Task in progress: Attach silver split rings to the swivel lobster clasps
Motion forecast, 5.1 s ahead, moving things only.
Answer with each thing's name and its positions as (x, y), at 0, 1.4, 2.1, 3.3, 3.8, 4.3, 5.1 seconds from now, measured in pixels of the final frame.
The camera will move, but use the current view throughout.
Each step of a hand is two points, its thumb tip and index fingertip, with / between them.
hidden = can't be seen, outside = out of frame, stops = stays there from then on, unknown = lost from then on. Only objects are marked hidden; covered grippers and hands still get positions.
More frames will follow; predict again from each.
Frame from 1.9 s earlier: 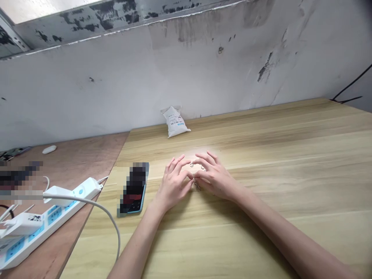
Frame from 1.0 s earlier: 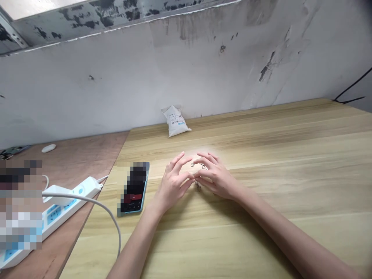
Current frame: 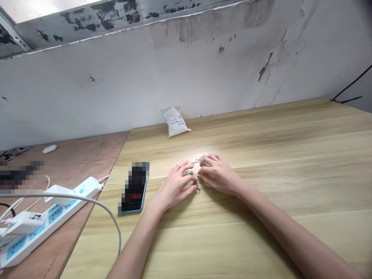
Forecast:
silver swivel lobster clasp: (198, 187) hidden hidden (195, 173) stops
left hand: (196, 187)/(198, 183) (193, 181)/(192, 179) (189, 175)/(191, 175) (187, 175)/(190, 177) (187, 177)/(189, 173) (191, 174)/(188, 174) (192, 173)/(191, 175)
right hand: (201, 174)/(201, 176) (204, 176)/(205, 182) (200, 171)/(198, 175) (199, 171)/(199, 174) (199, 171)/(199, 175) (197, 172)/(198, 175) (193, 174)/(194, 172)

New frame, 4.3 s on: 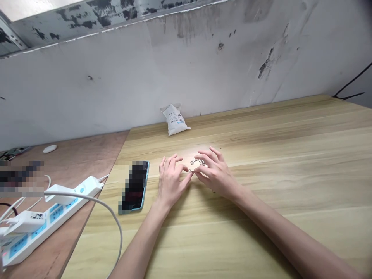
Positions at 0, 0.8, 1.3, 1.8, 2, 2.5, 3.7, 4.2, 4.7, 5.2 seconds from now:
silver swivel lobster clasp: (193, 171) (194, 171) hidden hidden hidden (192, 170) (222, 183) stops
silver split ring: hidden hidden hidden hidden hidden (187, 171) (177, 182) stops
left hand: (191, 172)/(188, 172) (191, 172)/(191, 173) (190, 170)/(190, 171) (189, 172)/(188, 165) (190, 172)/(190, 173) (187, 171)/(187, 174) (131, 196)/(121, 185) (132, 203)/(117, 202) stops
right hand: (196, 170)/(198, 173) (193, 172)/(194, 170) (195, 170)/(191, 170) (195, 172)/(193, 173) (195, 172)/(192, 173) (197, 169)/(196, 172) (222, 173)/(232, 181) (225, 173)/(231, 180) (228, 178)/(236, 186) (227, 179)/(235, 185)

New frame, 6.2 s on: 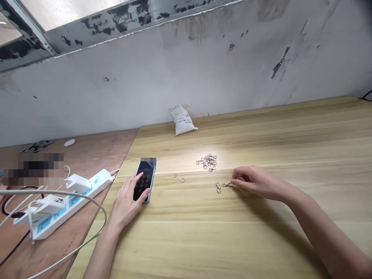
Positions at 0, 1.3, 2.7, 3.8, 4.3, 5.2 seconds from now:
silver swivel lobster clasp: (227, 184) (227, 184) (224, 185) (205, 177) (205, 183) (205, 182)
silver split ring: (183, 180) (183, 180) hidden (198, 177) (200, 183) (202, 182)
left hand: (146, 189)/(142, 174) (148, 190)/(143, 176) (188, 182)/(190, 181) (196, 180)/(199, 180) (200, 183)/(198, 185) (199, 183)/(199, 185)
right hand: (232, 181)/(241, 188) (232, 181)/(240, 187) (231, 187)/(236, 191) (212, 179)/(210, 181) stops

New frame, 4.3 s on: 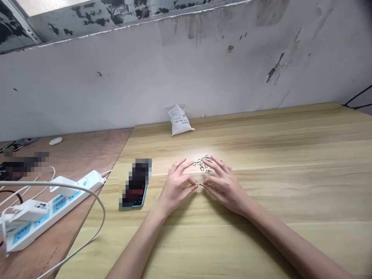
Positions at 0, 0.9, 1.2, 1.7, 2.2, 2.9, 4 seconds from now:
left hand: (196, 184)/(194, 186) (195, 185)/(196, 187) (195, 186)/(196, 189) (200, 188)/(201, 190) (201, 186)/(204, 187) (198, 180)/(199, 182) (196, 185)/(195, 187)
right hand: (206, 184)/(205, 186) (207, 183)/(206, 185) (207, 182)/(207, 184) (200, 190)/(201, 184) (205, 183)/(202, 181) stops

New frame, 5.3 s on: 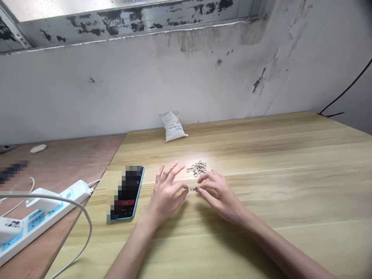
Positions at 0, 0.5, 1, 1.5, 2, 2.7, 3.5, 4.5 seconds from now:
silver swivel lobster clasp: (196, 188) (205, 178) (205, 178) (205, 178) (205, 178) hidden hidden hidden
silver swivel lobster clasp: (209, 197) (209, 197) (204, 192) (203, 191) (197, 196) (195, 190) stops
silver split ring: hidden hidden hidden (183, 181) (185, 184) (191, 191) hidden (191, 190)
left hand: (184, 186)/(185, 186) (162, 183)/(161, 181) (170, 184)/(171, 187) (182, 184)/(185, 184) (183, 186)/(187, 186) (188, 193)/(190, 196) (191, 194)/(192, 195) (189, 190)/(190, 192)
right hand: (200, 188)/(198, 192) (209, 176)/(206, 174) (210, 194)/(208, 195) (209, 188)/(208, 193) (202, 194)/(203, 197) (201, 188)/(199, 189) (193, 196)/(192, 188) (198, 192)/(192, 193)

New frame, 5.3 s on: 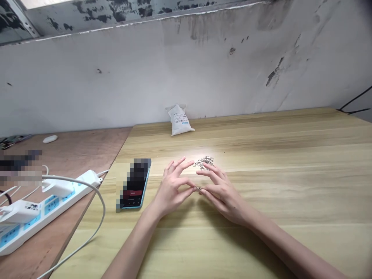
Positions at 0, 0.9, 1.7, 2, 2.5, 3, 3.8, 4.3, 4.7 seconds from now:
right hand: (204, 191)/(198, 194) (205, 186)/(201, 189) (204, 187)/(199, 189) (205, 187)/(201, 190) (204, 188)/(202, 193) (203, 188)/(199, 184) (207, 191)/(197, 192) (203, 197)/(195, 198) (205, 186)/(198, 186)

